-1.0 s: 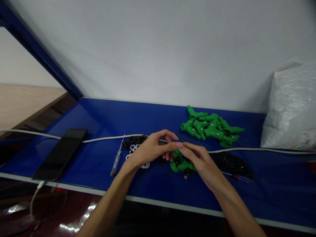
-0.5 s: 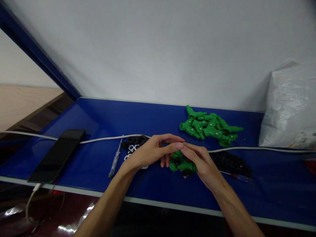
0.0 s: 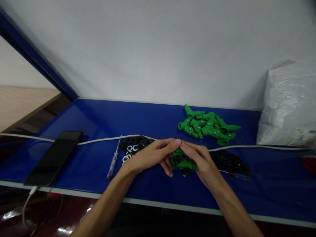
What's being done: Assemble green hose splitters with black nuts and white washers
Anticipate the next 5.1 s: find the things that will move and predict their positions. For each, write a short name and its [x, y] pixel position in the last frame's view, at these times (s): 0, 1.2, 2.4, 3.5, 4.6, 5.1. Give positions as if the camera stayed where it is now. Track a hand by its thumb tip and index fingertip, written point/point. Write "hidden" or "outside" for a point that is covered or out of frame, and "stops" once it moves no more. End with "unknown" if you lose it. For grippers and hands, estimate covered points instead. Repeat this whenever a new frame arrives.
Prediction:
green Y-shaped hose splitter: [182, 162] [183, 160] [176, 144] [176, 150] [175, 144] [177, 150]
left hand: [182, 142]/[187, 148] [182, 138]/[188, 145] [172, 128]/[170, 129] [141, 175]/[137, 174] [183, 130]/[182, 133] [185, 133]/[183, 139]
right hand: [179, 145]/[168, 142] [182, 143]/[177, 156] [183, 141]/[177, 129] [178, 145]/[173, 137] [176, 144]/[172, 134] [183, 136]/[173, 137]

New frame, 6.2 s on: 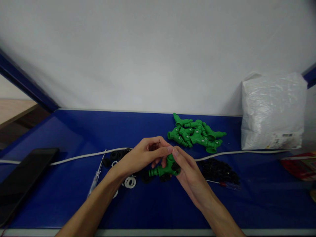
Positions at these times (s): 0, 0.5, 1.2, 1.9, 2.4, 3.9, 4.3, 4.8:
green Y-shaped hose splitter: [167, 168] [168, 167] [169, 166] [174, 164] [174, 162] [173, 160] [178, 160] [174, 162]
left hand: [175, 148]/[170, 155] [176, 146]/[170, 154] [178, 147]/[174, 148] [177, 146]/[172, 161] [176, 144]/[169, 159] [177, 141]/[171, 155] [179, 140]/[173, 156] [174, 141]/[175, 151]
right hand: [173, 148]/[168, 163] [173, 149]/[165, 160] [172, 150]/[166, 158] [174, 150]/[167, 158] [174, 150]/[168, 159] [175, 149]/[168, 155] [178, 148]/[170, 156] [181, 150]/[169, 150]

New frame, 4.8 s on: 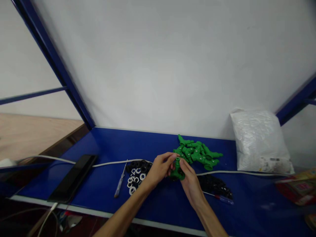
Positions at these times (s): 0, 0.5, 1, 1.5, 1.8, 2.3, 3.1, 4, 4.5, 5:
green Y-shaped hose splitter: [177, 170] [173, 180] [174, 184] [176, 181] [179, 184] [178, 185] [173, 162] [171, 164] [171, 161] [175, 162]
white washer: hidden hidden hidden hidden [141, 174] [159, 172] [166, 149] [173, 160] [174, 160] [175, 157]
left hand: [177, 155]/[178, 163] [174, 169]/[173, 169] [145, 191]/[143, 182] [145, 184]/[143, 177] [142, 180]/[141, 173] [159, 170]/[160, 169] [167, 146]/[168, 146] [170, 160]/[173, 161] [170, 154]/[172, 156] [174, 166]/[174, 157]
right hand: [181, 161]/[174, 162] [179, 183]/[180, 171] [181, 187]/[180, 178] [179, 184]/[179, 175] [181, 183]/[182, 180] [183, 181]/[178, 177] [175, 156]/[173, 152] [171, 163]/[169, 161] [171, 164]/[171, 158] [177, 157]/[172, 161]

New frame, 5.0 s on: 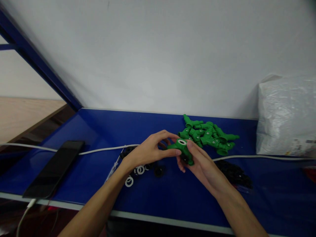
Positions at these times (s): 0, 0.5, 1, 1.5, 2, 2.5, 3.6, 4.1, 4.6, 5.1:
green Y-shaped hose splitter: [182, 147] [180, 156] [179, 156] [182, 150] [181, 148] [178, 148] [181, 149] [181, 148] stops
white washer: [182, 142] [179, 152] [179, 151] [182, 144] [184, 141] [184, 144] hidden hidden hidden hidden
left hand: [182, 154]/[181, 141] [177, 150]/[177, 148] [178, 154]/[177, 149] [183, 150]/[179, 146] [184, 160]/[181, 140] [180, 156]/[182, 143] [167, 152]/[186, 141] [173, 155]/[187, 138] [184, 155]/[190, 138] [186, 159]/[190, 142]
right hand: [186, 142]/[178, 146] [179, 151]/[174, 149] [177, 150]/[175, 151] [184, 142]/[178, 147] [186, 142]/[181, 143] [185, 143]/[181, 145] [184, 144]/[180, 142] [185, 143]/[183, 135] [185, 144]/[185, 133] [183, 146]/[184, 134]

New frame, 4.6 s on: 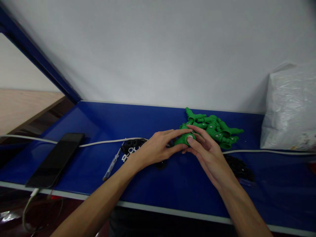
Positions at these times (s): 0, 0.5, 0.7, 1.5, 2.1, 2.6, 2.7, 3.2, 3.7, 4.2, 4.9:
green Y-shaped hose splitter: [185, 140] [184, 140] [185, 139] [184, 137] [183, 135] [181, 133] [180, 133] [183, 133] [183, 135] [184, 135] [182, 132]
left hand: [186, 148]/[193, 131] [188, 152]/[193, 135] [189, 153]/[192, 135] [185, 148]/[188, 135] [185, 149]/[183, 121] [184, 145]/[178, 127] [184, 144]/[177, 127] [184, 140]/[179, 125] [178, 126]/[176, 131] [184, 135]/[179, 128] [186, 137]/[181, 129]

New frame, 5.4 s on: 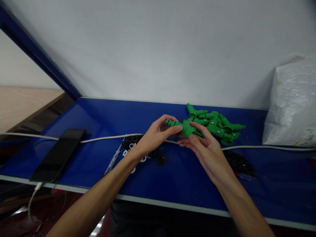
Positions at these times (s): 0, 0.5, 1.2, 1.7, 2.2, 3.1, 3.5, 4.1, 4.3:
green Y-shaped hose splitter: [186, 128] [186, 128] [183, 127] [183, 126] [186, 129] [187, 123] [182, 132] [170, 126] [175, 124]
white washer: hidden hidden hidden hidden hidden [190, 120] [186, 128] [175, 127] [176, 125]
black plastic nut: [160, 159] [160, 159] [160, 159] [160, 159] [160, 159] [160, 159] [160, 159] [183, 133] [188, 121]
left hand: [183, 127]/[178, 124] [188, 133]/[180, 130] [185, 138]/[182, 124] [184, 127]/[179, 126] [185, 128]/[181, 126] [182, 123]/[182, 119] [179, 135]/[174, 132] [166, 129]/[168, 115] [172, 120]/[176, 118]
right hand: [189, 132]/[189, 123] [190, 132]/[189, 124] [188, 134]/[183, 130] [192, 132]/[187, 119] [191, 132]/[191, 114] [194, 134]/[191, 117] [183, 142]/[183, 123] [180, 140]/[178, 131] [189, 127]/[187, 117]

